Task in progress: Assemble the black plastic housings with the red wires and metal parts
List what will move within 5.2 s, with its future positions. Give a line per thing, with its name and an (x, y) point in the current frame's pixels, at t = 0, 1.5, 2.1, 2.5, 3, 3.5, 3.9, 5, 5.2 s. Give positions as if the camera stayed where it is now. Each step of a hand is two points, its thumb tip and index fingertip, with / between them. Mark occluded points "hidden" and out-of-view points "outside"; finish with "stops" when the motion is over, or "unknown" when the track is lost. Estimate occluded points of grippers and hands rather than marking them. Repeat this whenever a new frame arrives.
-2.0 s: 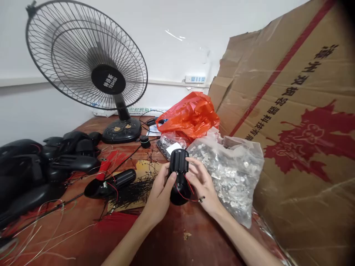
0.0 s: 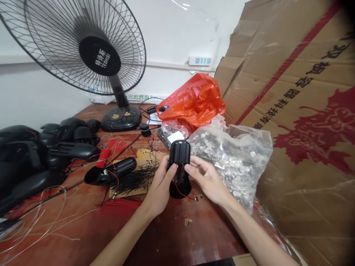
black plastic housing with red wires: (180, 168) (178, 175) (178, 162) (178, 164) (181, 170) (183, 171) (182, 171) (187, 176) (187, 177)
left hand: (177, 163)/(181, 157) (168, 157)/(185, 161) (180, 169)/(172, 153) (180, 172)/(177, 159) (181, 180)/(180, 175) (186, 184)/(183, 175) (185, 184)/(182, 178) (186, 191)/(180, 188) (186, 192)/(180, 189)
right hand: (186, 165)/(178, 156) (191, 160)/(189, 160) (184, 172)/(182, 167) (185, 172)/(184, 160) (183, 178)/(183, 160) (184, 179)/(184, 164) (183, 179)/(183, 163) (187, 186)/(184, 169) (187, 186)/(184, 170)

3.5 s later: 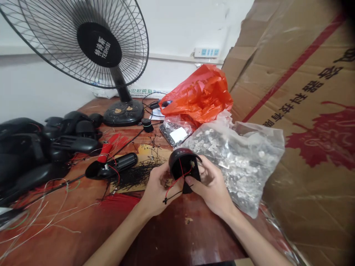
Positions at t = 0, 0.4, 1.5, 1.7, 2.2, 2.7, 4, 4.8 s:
black plastic housing with red wires: (185, 169) (183, 170) (189, 175) (189, 176) (189, 176) (189, 175) (187, 174) (185, 175)
left hand: (187, 183)/(185, 174) (186, 183)/(183, 177) (187, 191)/(181, 187) (187, 191)/(181, 188) (189, 192)/(182, 187) (186, 182)/(190, 178) (184, 176)/(189, 175) (187, 181)/(187, 173)
right hand: (185, 178)/(185, 163) (185, 179)/(185, 161) (188, 185)/(186, 168) (189, 186)/(186, 168) (190, 186)/(191, 173) (187, 179)/(186, 167) (187, 177)/(184, 161) (188, 177)/(182, 158)

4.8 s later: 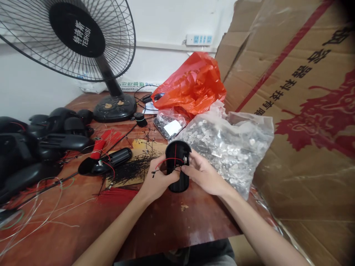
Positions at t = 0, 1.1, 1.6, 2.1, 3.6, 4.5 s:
black plastic housing with red wires: (178, 166) (176, 167) (177, 171) (176, 173) (176, 170) (175, 165)
left hand: (180, 172)/(180, 164) (178, 175)/(175, 171) (180, 176)/(179, 166) (178, 187)/(177, 155) (179, 179)/(178, 162) (177, 162)/(176, 156)
right hand: (181, 167)/(175, 149) (180, 169)/(174, 151) (182, 176)/(176, 147) (179, 182)/(176, 147) (179, 174)/(176, 143) (181, 165)/(175, 145)

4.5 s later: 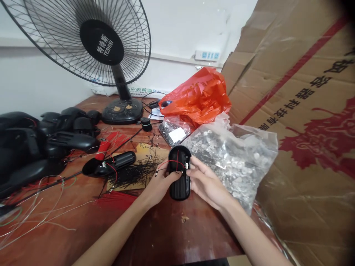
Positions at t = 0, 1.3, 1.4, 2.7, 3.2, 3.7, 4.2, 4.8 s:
black plastic housing with red wires: (180, 172) (178, 171) (178, 171) (178, 167) (178, 169) (187, 176) (174, 169) (170, 169)
left hand: (181, 170)/(180, 163) (187, 175)/(182, 163) (188, 176)/(182, 161) (184, 192)/(183, 161) (186, 194)/(186, 170) (189, 200)/(187, 167) (177, 184)/(192, 160) (163, 158)/(191, 160)
right hand: (186, 173)/(181, 153) (186, 169)/(179, 154) (186, 168)/(180, 154) (182, 180)/(183, 151) (182, 177)/(182, 153) (204, 152)/(191, 165) (204, 157)/(200, 154) (203, 157)/(199, 154)

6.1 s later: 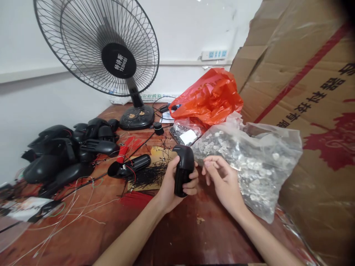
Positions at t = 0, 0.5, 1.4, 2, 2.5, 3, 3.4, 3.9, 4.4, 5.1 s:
black plastic housing with red wires: (184, 169) (186, 173) (188, 173) (189, 173) (189, 173) (187, 172) (187, 171) (187, 170) (189, 170) (187, 165)
left hand: (180, 156)/(197, 167) (181, 157)/(198, 172) (187, 161)/(194, 170) (192, 163)/(194, 172) (193, 165)/(198, 171) (183, 157)/(188, 160) (181, 157)/(188, 158) (184, 159)/(189, 161) (184, 162)/(193, 157) (194, 166)/(190, 154)
right hand: (207, 162)/(204, 163) (183, 205)/(195, 151) (182, 195)/(200, 149) (183, 192)/(201, 151) (183, 193)/(198, 153) (182, 203)/(193, 155) (186, 195)/(193, 154) (186, 194)/(194, 153) (186, 196)/(195, 151) (185, 196)/(196, 149)

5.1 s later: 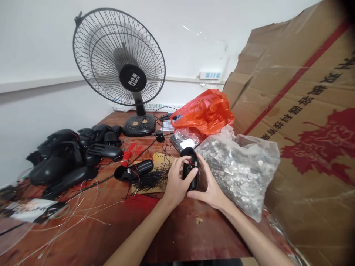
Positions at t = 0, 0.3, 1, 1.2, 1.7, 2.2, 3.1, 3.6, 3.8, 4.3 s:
left hand: (196, 170)/(192, 159) (193, 169)/(185, 156) (180, 161)/(172, 149) (178, 159)/(182, 156) (178, 160)/(180, 156) (180, 161)/(181, 157) (179, 158)/(174, 151) (193, 168)/(185, 157) (194, 168)/(186, 158) (183, 162)/(184, 161)
right hand: (189, 194)/(198, 154) (193, 160)/(190, 148) (198, 160)/(196, 149) (198, 160)/(196, 149) (198, 159)/(197, 151) (198, 160)/(197, 151) (197, 165)/(193, 153) stops

